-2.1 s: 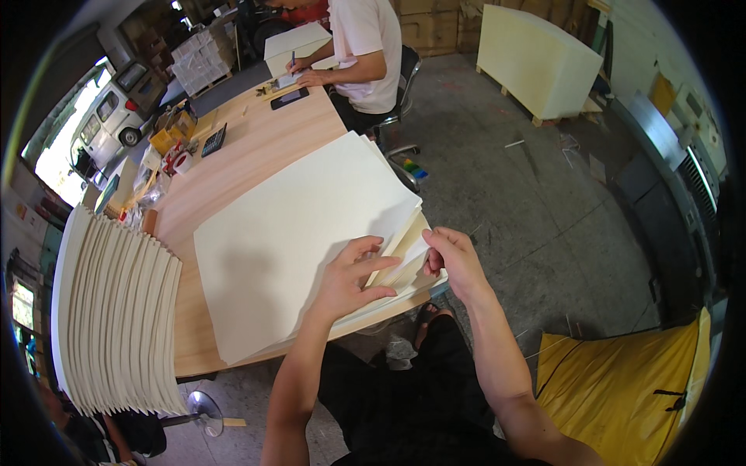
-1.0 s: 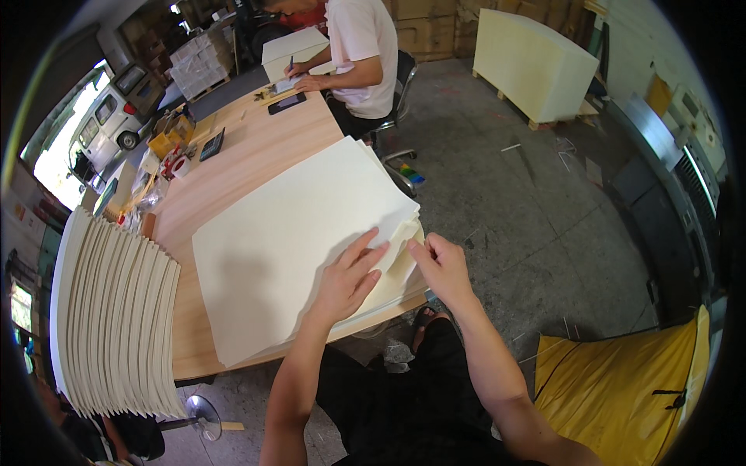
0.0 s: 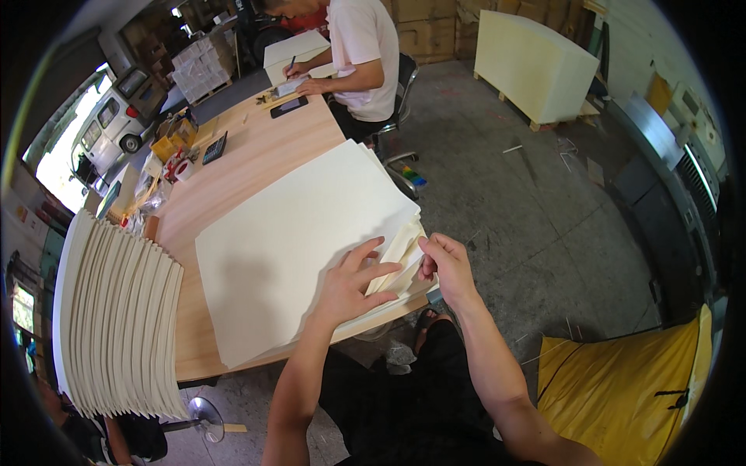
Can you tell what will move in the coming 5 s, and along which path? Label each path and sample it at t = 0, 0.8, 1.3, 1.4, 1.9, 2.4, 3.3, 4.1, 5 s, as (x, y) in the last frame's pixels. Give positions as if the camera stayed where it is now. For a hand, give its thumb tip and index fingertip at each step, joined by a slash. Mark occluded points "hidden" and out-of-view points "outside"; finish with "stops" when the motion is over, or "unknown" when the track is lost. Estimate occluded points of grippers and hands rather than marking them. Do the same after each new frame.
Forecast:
left hand: (393, 293)/(398, 268) (395, 292)/(398, 257) (397, 286)/(396, 256) (394, 282)/(392, 252) (385, 275)/(397, 262) (397, 301)/(401, 264) (395, 294)/(401, 269) (386, 278)/(399, 262) (395, 291)/(404, 268)
right hand: (422, 238)/(429, 261) (407, 300)/(401, 281) (441, 273)/(454, 279) (435, 270)/(451, 279) (419, 240)/(428, 261) (423, 239)/(432, 261) stops

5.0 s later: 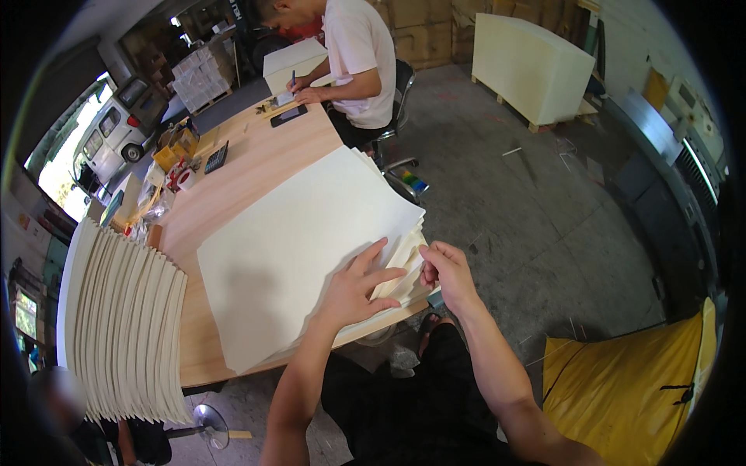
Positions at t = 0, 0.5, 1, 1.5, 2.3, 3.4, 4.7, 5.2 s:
left hand: (394, 294)/(403, 272) (396, 299)/(405, 273) (399, 290)/(396, 242) (388, 278)/(392, 245) (399, 303)/(407, 268) (400, 302)/(406, 270) (387, 281)/(391, 250) (398, 312)/(398, 258)
right hand: (423, 245)/(430, 267) (413, 299)/(413, 285) (411, 299)/(405, 286) (415, 261)/(431, 269) (423, 244)/(428, 266) (421, 246)/(427, 267) (424, 253)/(432, 275) (427, 248)/(428, 272)

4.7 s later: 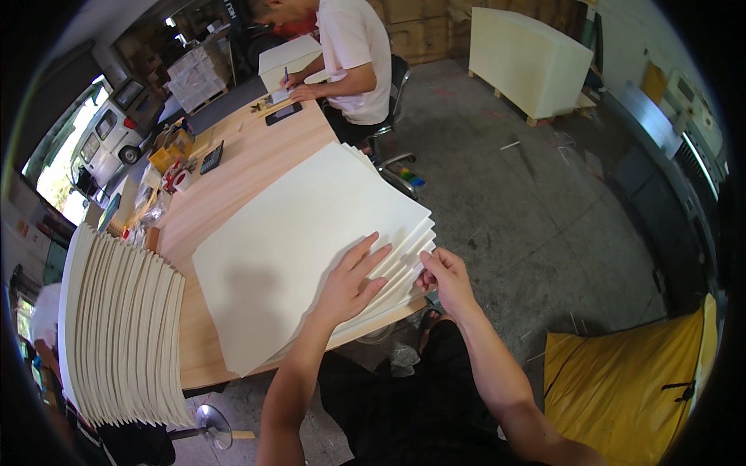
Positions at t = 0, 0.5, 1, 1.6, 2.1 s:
left hand: (384, 280)/(388, 248) (395, 311)/(395, 257) (392, 301)/(391, 259) (385, 289)/(394, 257) (397, 302)/(402, 277)
right hand: (421, 252)/(430, 274) (424, 246)/(426, 270) (424, 246)/(427, 270) (436, 247)/(433, 273) (426, 247)/(430, 269)

